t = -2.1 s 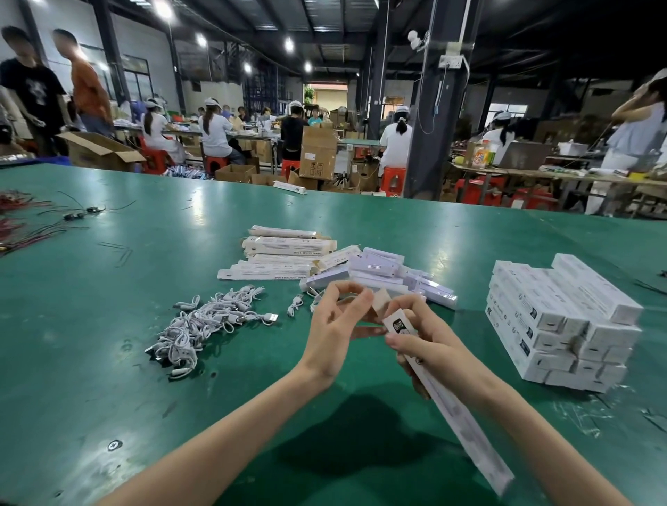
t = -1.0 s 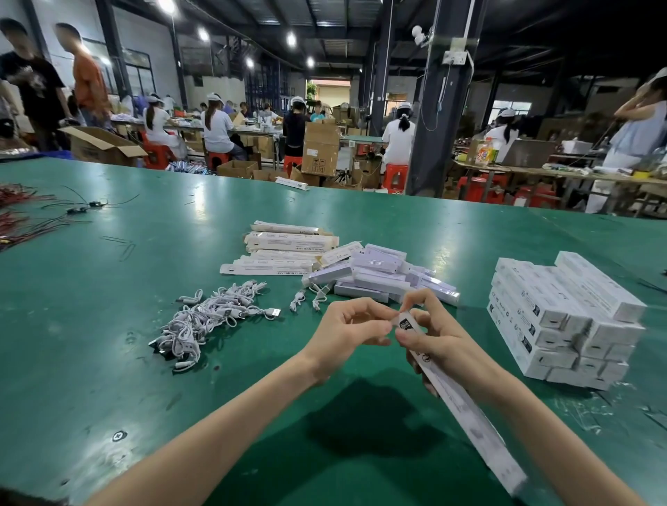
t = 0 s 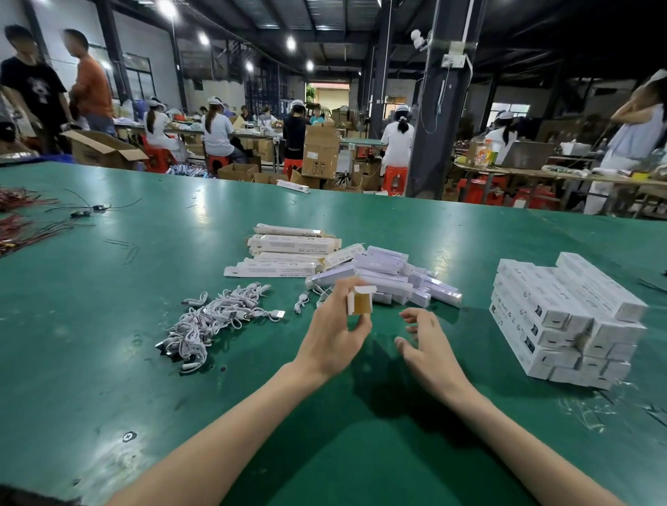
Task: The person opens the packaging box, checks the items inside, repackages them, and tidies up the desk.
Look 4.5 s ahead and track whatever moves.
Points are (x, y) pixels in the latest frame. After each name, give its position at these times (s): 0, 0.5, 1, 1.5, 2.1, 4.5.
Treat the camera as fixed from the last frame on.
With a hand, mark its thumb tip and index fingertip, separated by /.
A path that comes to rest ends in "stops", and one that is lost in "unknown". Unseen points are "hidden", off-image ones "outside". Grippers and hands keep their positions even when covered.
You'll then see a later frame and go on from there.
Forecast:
long white packaging box: (360, 299) (334, 280) (331, 281) (322, 282) (326, 278) (349, 294)
pale lavender light bar: (410, 270) (405, 270) (396, 265) (375, 270) (364, 269) hidden
coiled white USB cable: (263, 314) (263, 314) (263, 314) (263, 314) (263, 314) (358, 306)
left hand: (366, 312)/(365, 286) (354, 281)/(345, 292) (336, 272)/(349, 280) (338, 274)/(351, 266) (341, 270)/(349, 266) (350, 308)/(353, 292)
right hand: (397, 338)/(399, 315) (401, 296)/(406, 279) (416, 271)/(417, 264) (408, 265)/(396, 248) (415, 266)/(381, 249) (360, 313)/(354, 298)

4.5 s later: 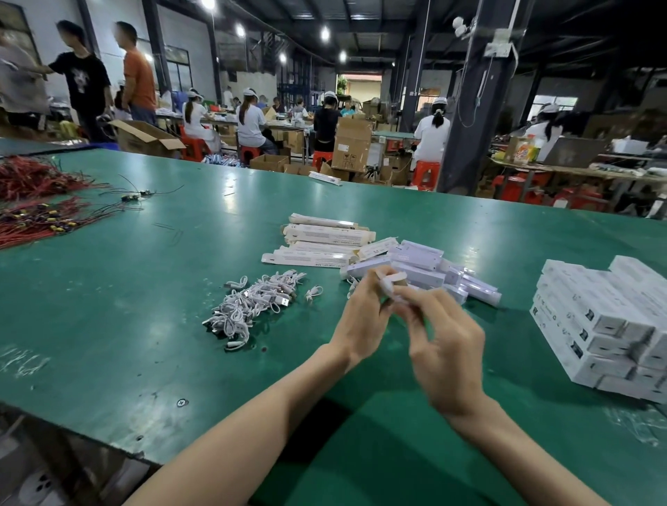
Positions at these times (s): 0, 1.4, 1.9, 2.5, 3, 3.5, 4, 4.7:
long white packaging box: (388, 286) (409, 297) (411, 291) (405, 283) (407, 298) (399, 298) (383, 302) (382, 306)
coiled white USB cable: (400, 297) (438, 323) (430, 301) (418, 299) (420, 302) (416, 301) (417, 304) (422, 310)
left hand: (388, 300)/(392, 284) (405, 308)/(409, 291) (415, 305)/(438, 285) (413, 306)/(417, 296) (419, 311)/(418, 301) (408, 312)/(418, 292) (421, 312)/(421, 296) (419, 316)/(427, 295)
right hand: (404, 304)/(399, 289) (422, 305)/(438, 324) (416, 310)/(428, 306) (432, 314)/(421, 301) (427, 303)/(427, 298) (418, 307)/(427, 311) (419, 306)/(427, 310) (425, 306)/(432, 312)

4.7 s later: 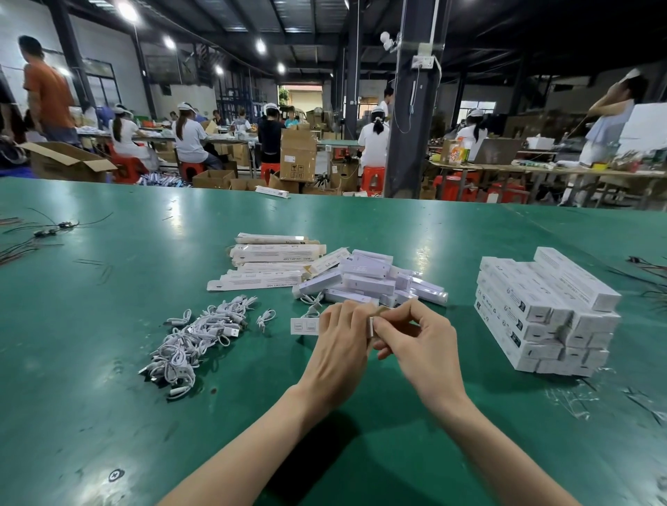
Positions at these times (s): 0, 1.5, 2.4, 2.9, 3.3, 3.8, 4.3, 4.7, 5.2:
long white packaging box: (333, 326) (332, 325) (331, 325) (336, 322) (359, 310) (362, 324) (396, 329) (402, 331) (406, 337)
left hand: (371, 331)/(376, 309) (367, 328)/(370, 307) (366, 329)/(369, 311) (370, 327)/(369, 308) (371, 319)/(377, 303) (355, 288)/(373, 284) (365, 286)/(385, 281) (363, 294)/(374, 291) (367, 299)/(374, 298)
right hand: (374, 320)/(381, 327) (366, 322)/(369, 314) (369, 332)/(365, 324) (370, 344)/(358, 321) (380, 318)/(378, 291) (360, 325)/(358, 287) (390, 324)/(364, 290) (385, 318)/(376, 293) (383, 321)/(374, 295)

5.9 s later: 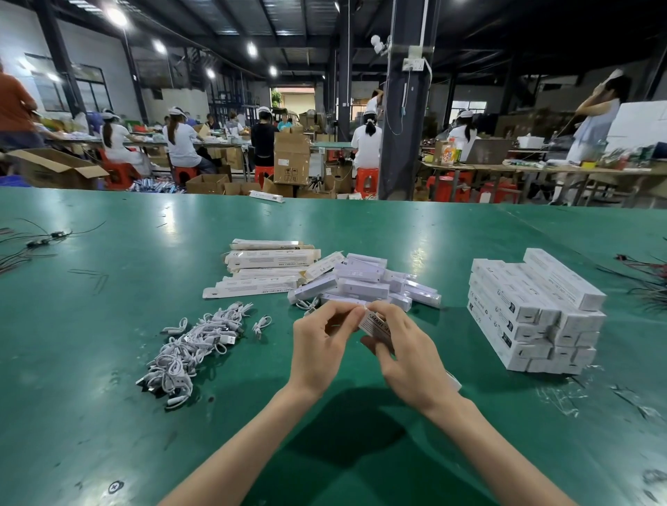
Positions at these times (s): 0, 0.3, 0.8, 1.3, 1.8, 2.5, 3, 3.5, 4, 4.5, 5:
long white packaging box: (406, 348) (408, 350) (411, 354) (412, 354) (415, 354) (415, 357) (417, 359) (419, 363) stops
left hand: (361, 312)/(366, 309) (359, 309)/(365, 308) (359, 314)/(366, 316) (361, 315)/(364, 315) (360, 319)/(366, 314) (360, 325)/(361, 322) (360, 328)/(363, 324) (362, 331)/(366, 326) (366, 332)/(370, 322) (362, 327)/(367, 322) (365, 328)/(367, 329)
right hand: (370, 337)/(367, 305) (370, 336)/(367, 304) (371, 341)/(370, 315) (371, 342)/(371, 313) (372, 330)/(372, 298) (370, 339)/(370, 310) (368, 335)/(369, 306) (368, 338)/(365, 318) (373, 341)/(372, 326) stops

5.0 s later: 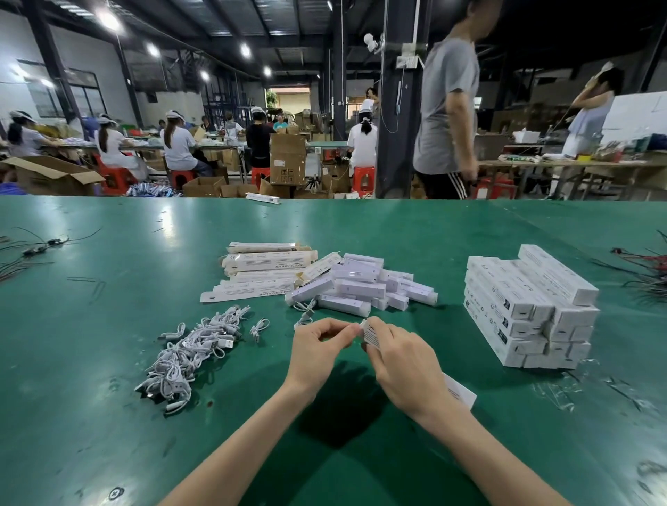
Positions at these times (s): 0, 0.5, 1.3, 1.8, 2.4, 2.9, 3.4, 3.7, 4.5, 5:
long white packaging box: (416, 363) (415, 362) (413, 360) (413, 360) (411, 360) (405, 358) (404, 357) (407, 356) (399, 356) (374, 332)
left hand: (361, 328)/(363, 329) (358, 328)/(360, 328) (360, 326)/(372, 321) (362, 330)/(371, 322) (364, 323)/(372, 324) (361, 318)/(365, 320) (363, 323)/(366, 318) (363, 326)/(368, 318) (357, 315)/(375, 321) (354, 318)/(372, 325)
right hand: (366, 341)/(364, 327) (365, 335)/(362, 315) (364, 342)/(364, 328) (366, 348)/(365, 328) (361, 347)/(360, 319) (354, 342)/(349, 306) (360, 345)/(350, 305) (362, 345)/(350, 312) (354, 344)/(347, 316) (354, 338)/(358, 312)

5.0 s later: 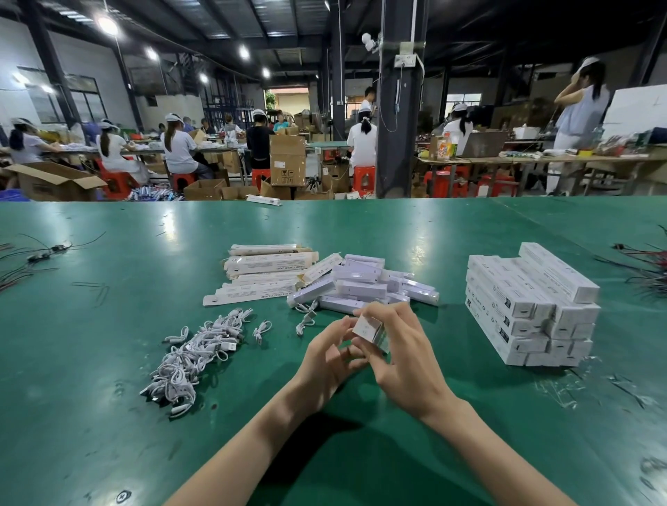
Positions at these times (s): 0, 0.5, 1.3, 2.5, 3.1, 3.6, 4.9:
long white packaging box: (375, 334) (370, 331) (365, 333) (393, 296) (507, 262) (513, 264) (527, 271)
left hand: (355, 320)/(374, 327) (351, 327)/(355, 316) (344, 329)/(342, 311) (346, 333)/(345, 315) (348, 333)/(352, 318) (349, 334)/(353, 320) (262, 296)/(255, 284)
right hand: (356, 340)/(359, 314) (359, 335)/(360, 318) (370, 344)/(382, 337) (406, 311)/(415, 309) (513, 265)/(522, 258) (516, 279)/(559, 256) (405, 352)/(401, 341)

